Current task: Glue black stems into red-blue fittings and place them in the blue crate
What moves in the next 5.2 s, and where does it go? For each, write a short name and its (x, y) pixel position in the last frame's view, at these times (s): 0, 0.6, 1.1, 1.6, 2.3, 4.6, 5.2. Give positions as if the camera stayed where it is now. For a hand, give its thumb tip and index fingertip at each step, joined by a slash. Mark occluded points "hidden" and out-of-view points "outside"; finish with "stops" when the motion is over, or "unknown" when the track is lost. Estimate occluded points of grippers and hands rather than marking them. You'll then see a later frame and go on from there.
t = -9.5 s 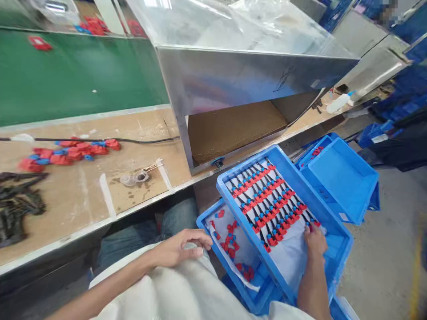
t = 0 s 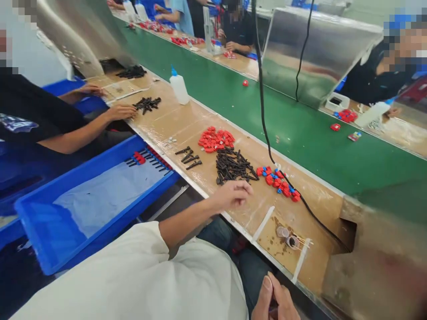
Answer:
red-blue fitting: (261, 172) (263, 170) (261, 174) (271, 255) (267, 252) (268, 190) (268, 190)
left hand: (251, 196)/(251, 195) (262, 172)/(261, 170) (263, 180)/(260, 182) (263, 258)/(270, 258) (264, 249)/(272, 257) (245, 183)/(244, 180) (257, 167)/(255, 165)
right hand: (268, 282)/(268, 280) (268, 275)/(268, 272) (277, 279)/(275, 275) (273, 258)/(268, 244) (305, 267)/(316, 261) unknown

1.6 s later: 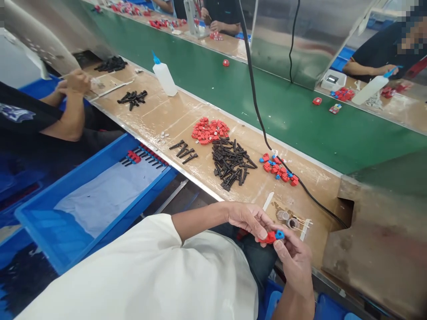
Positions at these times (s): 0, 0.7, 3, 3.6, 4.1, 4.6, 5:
red-blue fitting: (272, 236) (269, 234) (266, 177) stops
black stem: hidden hidden hidden (248, 160) (253, 190) (263, 204) (264, 215)
left hand: (264, 240)/(271, 239) (265, 232)/(274, 238) (244, 172)/(243, 169) (254, 153)/(251, 152) (258, 175)/(264, 180) (266, 198)/(272, 199) (271, 212)/(272, 215)
right hand: (274, 239)/(269, 227) (305, 245)/(316, 238) unknown

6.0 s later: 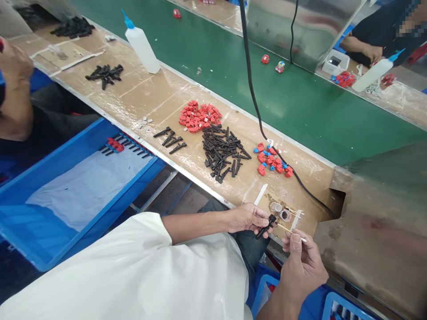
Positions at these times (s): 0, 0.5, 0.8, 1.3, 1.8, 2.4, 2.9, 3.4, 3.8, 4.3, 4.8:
black stem: (266, 226) (264, 226) (263, 220) (265, 224) (261, 227) (258, 230) (262, 234) (260, 225) (260, 229) (259, 225) (249, 208)
cotton swab: (291, 232) (287, 229) (276, 227) (283, 228) (297, 242) (305, 263) (284, 240) (269, 234) (289, 241) (293, 220) hidden
left hand: (270, 224)/(274, 228) (270, 227)/(272, 229) (271, 224)/(267, 226) (267, 224)/(272, 227) (263, 226)/(270, 228) (255, 231)/(268, 235) (263, 231)/(272, 236) (268, 225)/(266, 231) (265, 226)/(270, 230) (263, 223)/(268, 225) (254, 206)/(255, 207)
right hand: (295, 234)/(293, 232) (290, 232)/(288, 229) (276, 230)/(273, 226) (285, 233)/(284, 229) (299, 246)/(297, 243) (307, 265)/(305, 261) (285, 244)/(285, 239) (270, 234)/(267, 232) (290, 244)/(289, 241) (295, 221)/(294, 220) (292, 203)/(297, 199)

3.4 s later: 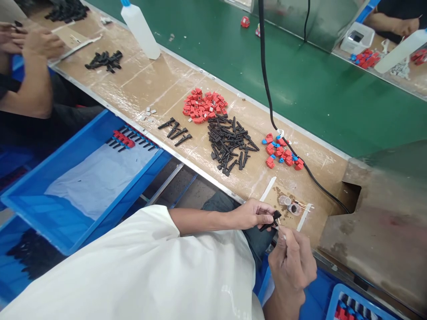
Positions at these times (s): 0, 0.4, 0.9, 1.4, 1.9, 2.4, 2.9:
black stem: (271, 220) (271, 224) (269, 220) (259, 202) (246, 190) (250, 191) (265, 197)
cotton swab: (281, 229) (303, 238) (304, 215) hidden hidden hidden hidden
left hand: (280, 221)/(277, 226) (276, 222)/(281, 225) (274, 219)/(279, 220) (263, 200)/(265, 201) (250, 185)/(253, 185) (255, 185)/(257, 186) (272, 196)/(271, 193)
right hand: (281, 230)/(279, 228) (303, 241)/(303, 238) (307, 216)/(305, 214) (305, 198)/(310, 194) (269, 160)/(272, 161) (269, 176)/(275, 179) (267, 223)/(265, 220)

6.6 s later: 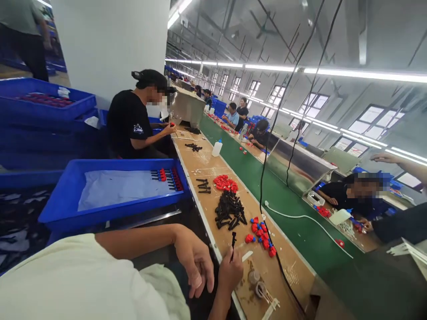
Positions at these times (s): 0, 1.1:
left hand: (196, 290)/(208, 302) (199, 263)/(199, 288)
right hand: (234, 247)/(230, 249) (236, 239)/(236, 248)

